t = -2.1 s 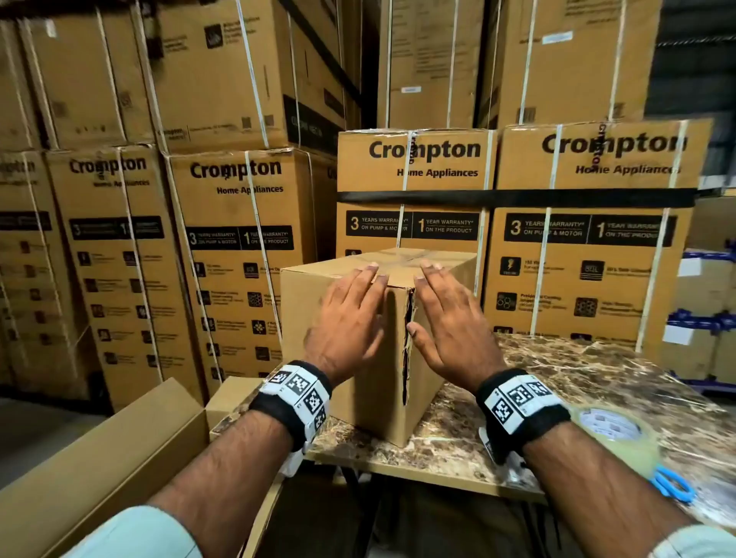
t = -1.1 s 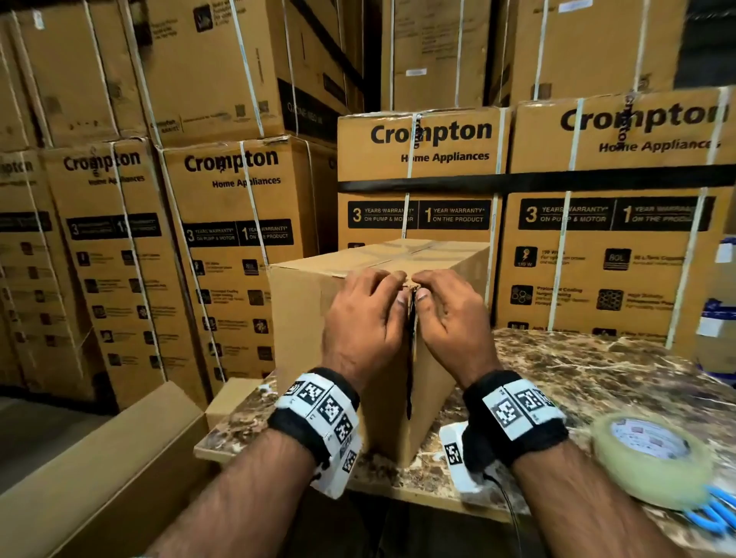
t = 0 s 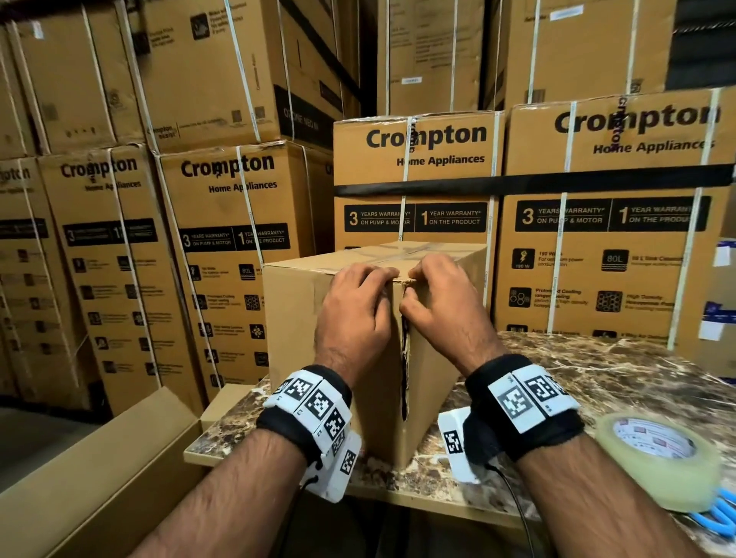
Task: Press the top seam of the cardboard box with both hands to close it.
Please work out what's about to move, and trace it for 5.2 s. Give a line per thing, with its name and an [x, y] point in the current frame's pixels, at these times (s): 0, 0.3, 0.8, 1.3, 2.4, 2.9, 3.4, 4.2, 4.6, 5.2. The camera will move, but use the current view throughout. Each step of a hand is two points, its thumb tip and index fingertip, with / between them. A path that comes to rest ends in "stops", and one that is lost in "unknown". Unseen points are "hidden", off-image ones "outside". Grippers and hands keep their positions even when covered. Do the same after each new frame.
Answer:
left hand: [382, 292]/[392, 269] [384, 293]/[392, 268] [390, 286]/[394, 269] [409, 282]/[395, 270] [405, 279]/[394, 267] [404, 290]/[394, 268] [414, 295]/[394, 273] [402, 296]/[393, 271] stops
right hand: [405, 287]/[411, 278] [405, 287]/[411, 280] [419, 298]/[412, 279] [404, 300]/[410, 283] [406, 314]/[409, 277] [402, 322]/[410, 275] [408, 324]/[412, 271] [401, 335]/[414, 274] [409, 344]/[413, 272] [400, 345]/[413, 274]

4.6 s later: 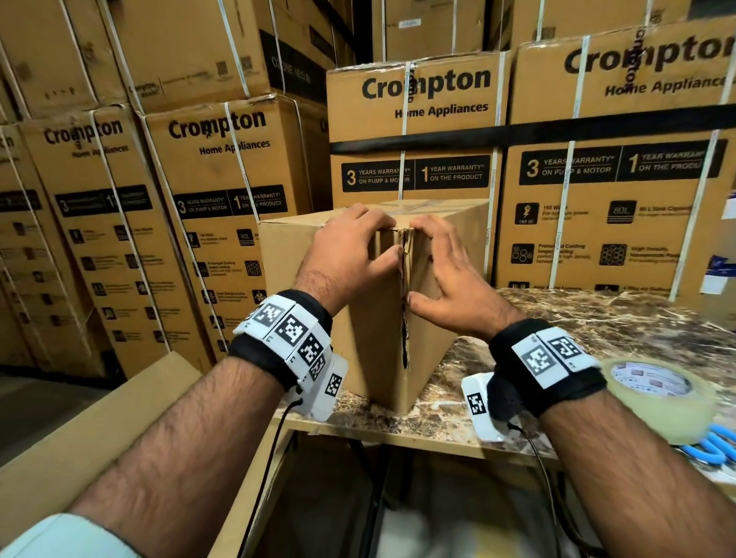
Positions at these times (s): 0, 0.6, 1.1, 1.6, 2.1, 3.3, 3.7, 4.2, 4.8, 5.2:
left hand: [402, 247]/[393, 222] [399, 245]/[392, 220] [406, 266]/[391, 218] [403, 267]/[389, 218] [403, 276]/[387, 219] [404, 273]/[388, 215] stops
right hand: [409, 294]/[412, 222] [400, 295]/[413, 224] [404, 315]/[415, 220] [401, 313]/[413, 222] [403, 322]/[417, 230] [403, 328]/[413, 268] [405, 336]/[413, 273] [407, 339]/[412, 274] [399, 357]/[414, 274] [385, 357]/[415, 277]

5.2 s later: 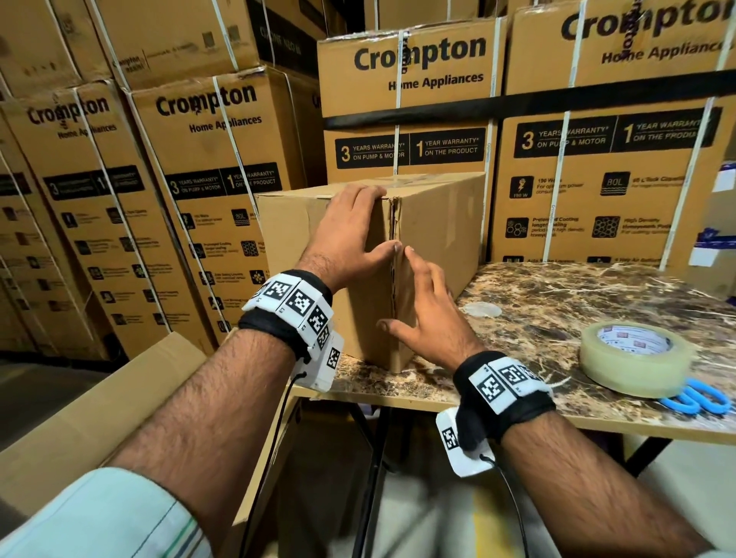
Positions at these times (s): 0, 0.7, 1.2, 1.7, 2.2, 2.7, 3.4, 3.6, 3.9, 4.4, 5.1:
left hand: [398, 239]/[382, 185] [386, 239]/[379, 184] [390, 236]/[380, 183] [396, 234]/[383, 185] [403, 199]/[386, 197] [409, 186]/[383, 198] [405, 225]/[381, 192] [406, 233]/[379, 190] [407, 232]/[379, 190] [407, 232]/[380, 188] [397, 247]/[379, 183]
right hand: [382, 324]/[409, 247] [390, 292]/[407, 245] [397, 278]/[402, 250] [396, 265]/[406, 253] [393, 244]/[410, 246] [397, 221]/[411, 226] [389, 298]/[410, 246] [391, 321]/[412, 256] [389, 319]/[413, 302] [399, 323]/[400, 325] [400, 306]/[405, 307]

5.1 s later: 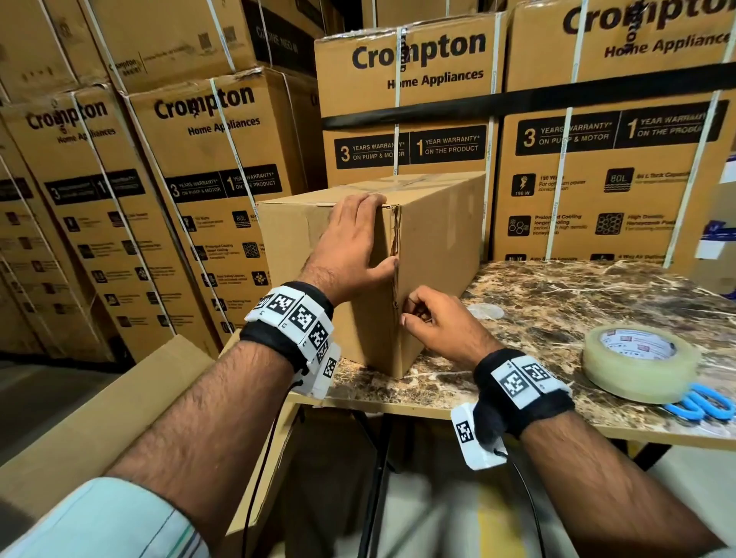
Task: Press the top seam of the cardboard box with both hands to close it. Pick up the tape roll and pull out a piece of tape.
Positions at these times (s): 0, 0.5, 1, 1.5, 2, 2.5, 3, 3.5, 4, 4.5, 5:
clear tape roll: [641, 362] [641, 362] [641, 362] [641, 362] [641, 362] [641, 362] [641, 362] [641, 362] [641, 362] [640, 365] [618, 339]
left hand: [398, 255]/[378, 191] [395, 261]/[378, 193] [394, 260]/[378, 194] [393, 259]/[377, 192] [384, 271]/[376, 191] [391, 272]/[377, 192] [403, 254]/[381, 199] [398, 207]/[382, 202] [374, 249]/[386, 223] [569, 328]/[569, 338] [565, 302]/[556, 309]
right hand: [402, 314]/[407, 314] [399, 313]/[408, 311] [397, 311]/[400, 309] [384, 331]/[401, 324] [387, 312]/[405, 323] [389, 301]/[408, 321] [391, 287]/[413, 306] [394, 241]/[413, 266] [428, 244]/[438, 264] [652, 325]/[621, 320] [632, 350]/[625, 333]

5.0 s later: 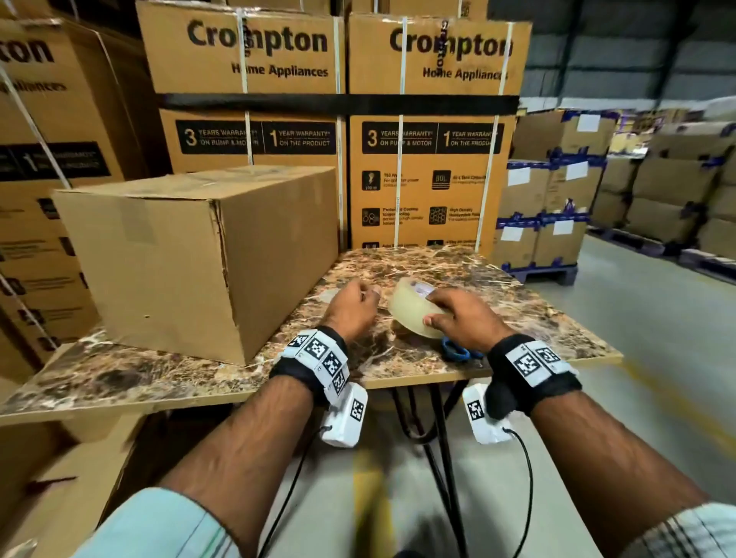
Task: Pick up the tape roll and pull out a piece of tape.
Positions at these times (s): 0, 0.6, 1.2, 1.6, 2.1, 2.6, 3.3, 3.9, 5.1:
clear tape roll: [419, 308] [357, 275] [352, 277] [351, 279] [351, 278] [358, 283] [353, 269] [356, 268] [352, 264]
left hand: [377, 283]/[375, 289] [329, 246]/[342, 242] [350, 263]/[339, 237] [344, 260]/[344, 239] [344, 258]/[345, 240] [351, 265]/[353, 253] [344, 263]/[338, 244] [344, 259]/[341, 242] [332, 253]/[334, 239]
right hand: [425, 316]/[423, 303] [371, 278]/[364, 275] [363, 305]/[355, 278] [356, 308]/[352, 285] [355, 309]/[353, 287] [361, 308]/[357, 268] [347, 294]/[348, 263] [349, 292]/[351, 264] [340, 287]/[344, 265]

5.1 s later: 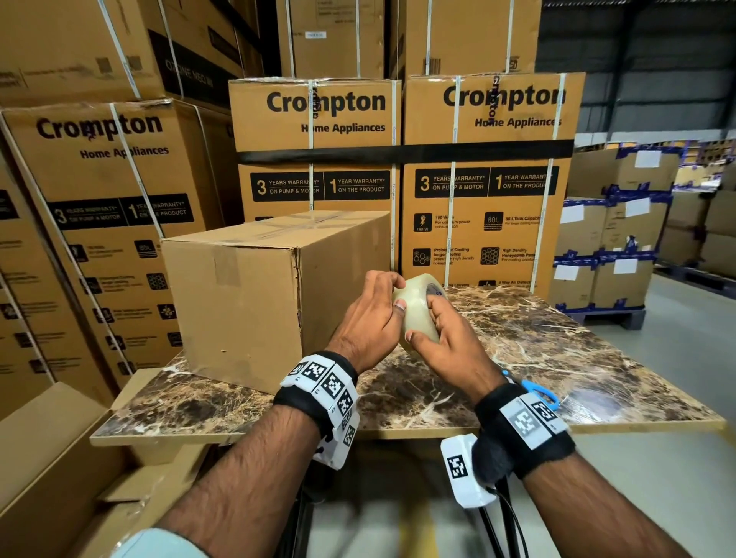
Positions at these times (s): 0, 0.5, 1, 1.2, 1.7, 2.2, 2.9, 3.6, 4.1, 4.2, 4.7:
clear tape roll: [420, 309] [423, 301] [427, 305] [426, 307] [418, 312] [414, 313] [419, 327] [410, 337] [417, 339] [414, 337] [421, 357]
left hand: [400, 299]/[402, 285] [405, 288]/[406, 272] [399, 293]/[401, 284] [396, 288]/[396, 290] [391, 292]/[386, 293] [387, 292]/[381, 300] [400, 301]/[389, 306] [402, 294]/[399, 300] [408, 273]/[409, 280] stops
right hand: [407, 332]/[411, 310] [408, 323]/[413, 301] [414, 328]/[421, 296] [414, 331]/[420, 301] [408, 339]/[413, 311] [400, 335]/[405, 310] [410, 339]/[412, 317] [403, 328]/[408, 310] [402, 338]/[414, 320] [394, 363]/[411, 320] [402, 340]/[410, 339]

